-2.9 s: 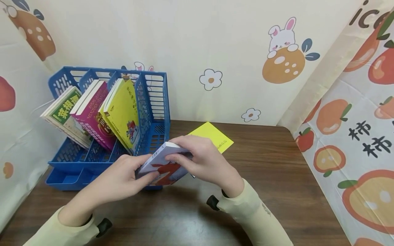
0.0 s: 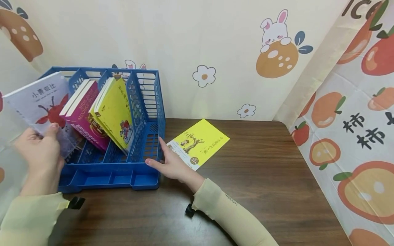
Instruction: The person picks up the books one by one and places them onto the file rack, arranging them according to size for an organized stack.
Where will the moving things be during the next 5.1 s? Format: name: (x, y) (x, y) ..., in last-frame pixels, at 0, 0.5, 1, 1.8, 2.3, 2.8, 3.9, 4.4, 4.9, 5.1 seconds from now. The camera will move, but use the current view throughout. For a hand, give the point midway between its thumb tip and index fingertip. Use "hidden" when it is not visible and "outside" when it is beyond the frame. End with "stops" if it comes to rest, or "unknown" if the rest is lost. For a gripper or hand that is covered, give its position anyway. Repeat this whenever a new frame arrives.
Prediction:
right hand: (151, 147) (150, 147) (151, 147) (151, 147) (151, 147) (150, 147) (152, 146) (199, 127) (218, 132) (216, 134)

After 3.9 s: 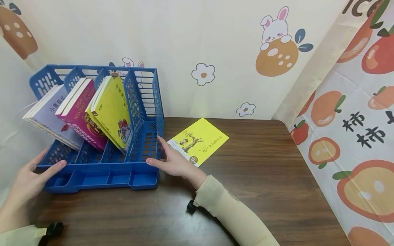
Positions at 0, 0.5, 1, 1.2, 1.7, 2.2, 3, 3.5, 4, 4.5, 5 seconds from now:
yellow book with tree and swing cover: (197, 143) (197, 143) (197, 143) (197, 143) (194, 144) (195, 144) (205, 133) (206, 125) (203, 128) (196, 137) (191, 142)
left hand: (49, 153) (52, 155) (52, 155) (53, 156) (54, 156) (53, 155) (54, 155) (54, 155) (49, 156) (46, 149) (118, 132)
right hand: (150, 146) (198, 126) (217, 131) (215, 133) (213, 138) (215, 142) (223, 114) (222, 106) (222, 104) (211, 107) (201, 112)

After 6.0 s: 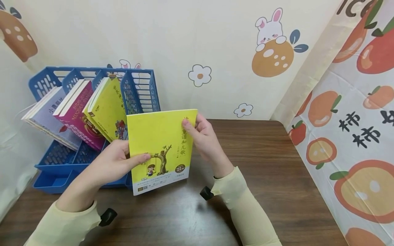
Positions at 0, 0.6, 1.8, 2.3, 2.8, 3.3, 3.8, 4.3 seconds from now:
yellow book with tree and swing cover: (162, 150) (118, 123) (71, 94) (99, 94) (113, 106) (117, 114) (116, 113) (114, 112)
left hand: (151, 151) (112, 128) (72, 105) (99, 102) (114, 123) (121, 128) (116, 134) (113, 132)
right hand: (180, 120) (170, 126) (148, 147) stops

